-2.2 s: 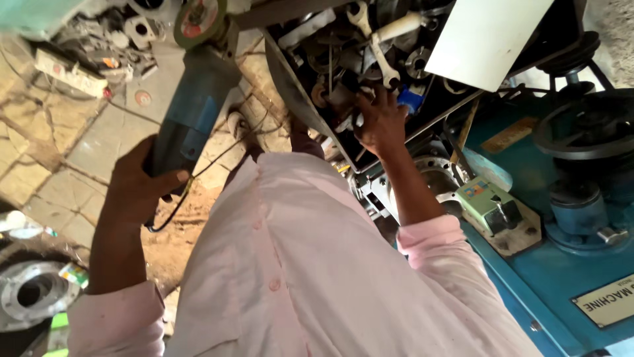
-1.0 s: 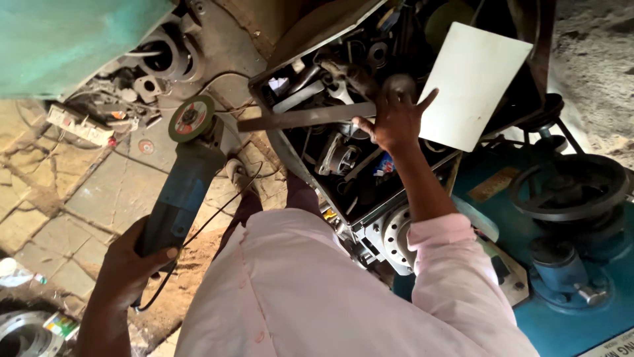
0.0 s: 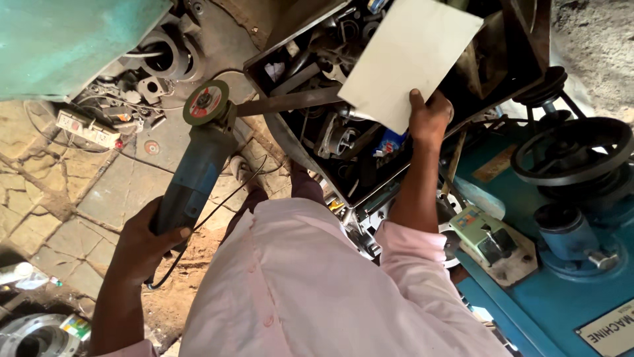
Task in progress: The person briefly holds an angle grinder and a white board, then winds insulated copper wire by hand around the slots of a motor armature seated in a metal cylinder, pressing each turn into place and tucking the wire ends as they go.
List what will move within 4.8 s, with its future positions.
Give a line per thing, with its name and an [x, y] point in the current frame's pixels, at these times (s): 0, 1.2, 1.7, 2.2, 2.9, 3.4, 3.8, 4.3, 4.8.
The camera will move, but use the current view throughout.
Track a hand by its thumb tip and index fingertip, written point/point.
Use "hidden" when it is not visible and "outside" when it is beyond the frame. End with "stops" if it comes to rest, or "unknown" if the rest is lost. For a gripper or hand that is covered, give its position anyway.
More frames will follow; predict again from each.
blue angle grinder: [198, 167] [190, 183] [294, 81] [309, 66] [101, 232] hidden hidden hidden hidden
white rectangular board: [409, 60] [392, 55] [392, 55] [392, 55] [392, 55] hidden hidden hidden hidden
black electrical tape roll: hidden [308, 54] [395, 115] [399, 159] [74, 264] outside outside outside outside
left hand: [189, 231]/[179, 205] [191, 244]/[178, 219] [271, 134]/[255, 93] [291, 106]/[273, 70] [60, 278]/[42, 266] outside outside outside outside
right hand: [411, 83]/[416, 77] [287, 52]/[287, 40] [384, 132]/[390, 116] [424, 178]/[407, 169] [74, 255]/[90, 244] outside outside outside outside

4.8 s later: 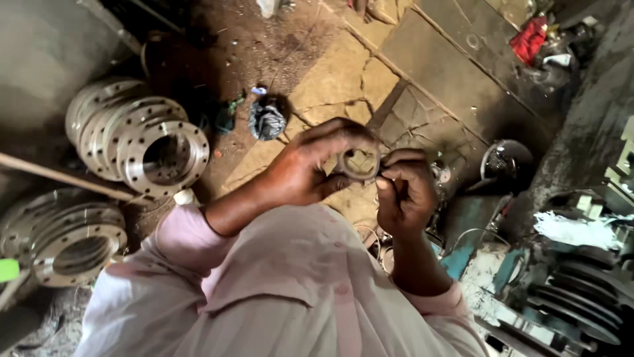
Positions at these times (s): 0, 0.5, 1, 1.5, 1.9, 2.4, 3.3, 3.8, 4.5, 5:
black electrical tape roll: [360, 162] outside outside outside outside outside outside outside outside outside
left hand: [358, 181]/[375, 140] outside outside outside outside outside outside outside outside outside
right hand: [379, 175]/[387, 170] outside outside outside outside outside outside outside outside outside

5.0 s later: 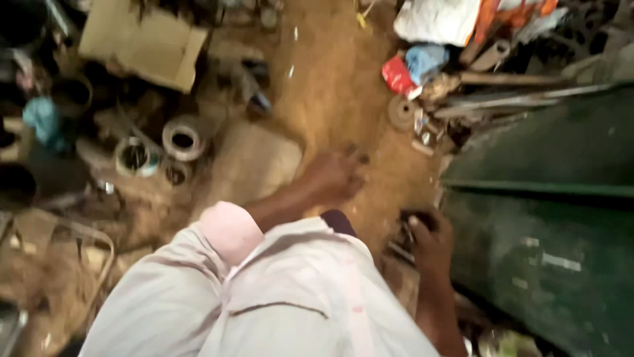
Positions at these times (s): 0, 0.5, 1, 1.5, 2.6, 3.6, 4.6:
black electrical tape roll: [413, 220] outside outside outside outside outside outside
left hand: [362, 182]/[364, 160] outside outside outside outside outside outside
right hand: [412, 221]/[406, 214] outside outside outside outside outside outside

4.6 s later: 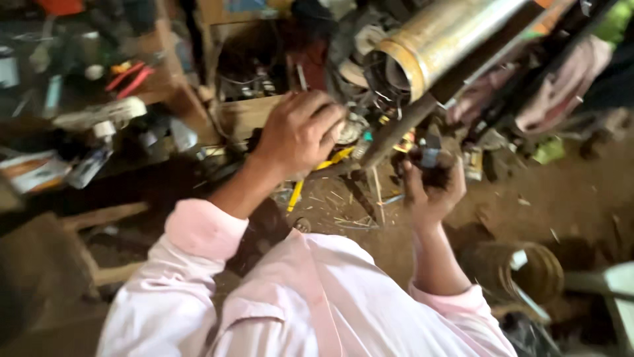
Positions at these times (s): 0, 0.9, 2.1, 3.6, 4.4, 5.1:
black electrical tape roll: [429, 156] [423, 152] [433, 140] [325, 142] [247, 42] [288, 60]
strip of black tape: hidden hidden hidden hidden [275, 60] [256, 61]
left hand: [340, 129]/[339, 118] [370, 117]/[386, 117] [413, 105]/[439, 73] [316, 137]/[345, 109] [242, 11]/[244, 15] [280, 23]/[275, 14]
right hand: [410, 160]/[425, 156] [403, 137]/[416, 146] [425, 137]/[432, 138] [332, 122]/[340, 128] [312, 90]/[308, 104] [281, 70]/[292, 48]

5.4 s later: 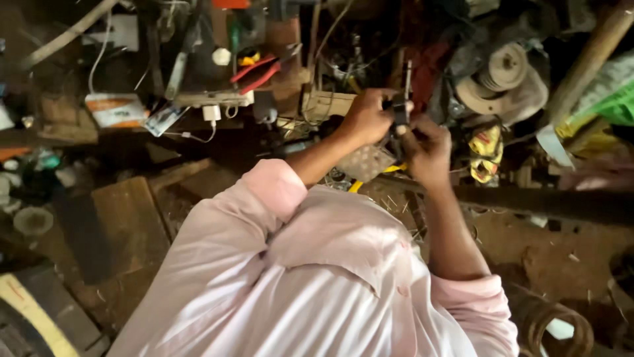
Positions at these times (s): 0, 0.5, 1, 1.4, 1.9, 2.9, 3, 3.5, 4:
black electrical tape roll: [400, 109] [333, 79] [275, 52] stops
strip of black tape: [405, 142] [388, 134] [429, 202] [463, 281] [517, 297] [564, 296] [564, 295] [560, 292] [535, 285]
left hand: [408, 109]/[404, 109] [258, 39]/[246, 42] [391, 169]/[402, 166] [465, 279]/[458, 276] [566, 301]/[589, 303] [567, 286]/[591, 296] [572, 287]/[588, 292] [572, 294]/[578, 290] [544, 273]/[573, 287]
right hand: [398, 129]/[399, 132] [360, 132]/[371, 134] [424, 204]/[430, 213] [447, 280]/[461, 284] [518, 295]/[523, 296] [548, 285]/[561, 284] [550, 286]/[561, 285] [550, 286]/[549, 285] [545, 290]/[537, 288]

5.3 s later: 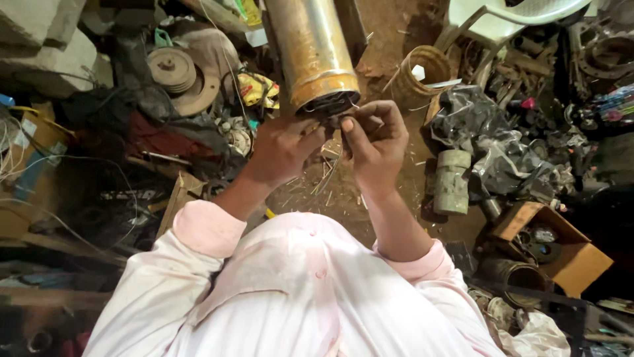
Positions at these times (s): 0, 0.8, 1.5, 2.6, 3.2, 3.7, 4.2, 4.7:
strip of black tape: [335, 122] [327, 133] [328, 132] [332, 128] [325, 133] [327, 140] [331, 142] [321, 143]
left hand: [317, 142]/[323, 133] [315, 136]/[320, 124] [316, 133]/[319, 119] [317, 129]/[322, 122] [316, 129]/[317, 122] [318, 136]/[318, 131] [326, 137]/[325, 132] [310, 140]/[318, 127]
right hand: [348, 118]/[360, 114] [332, 154]/[355, 128] [330, 141]/[325, 126] [350, 133]/[351, 123] [342, 130]/[341, 126] [329, 152]/[339, 128] [333, 147]/[338, 146] [338, 137]/[342, 136]

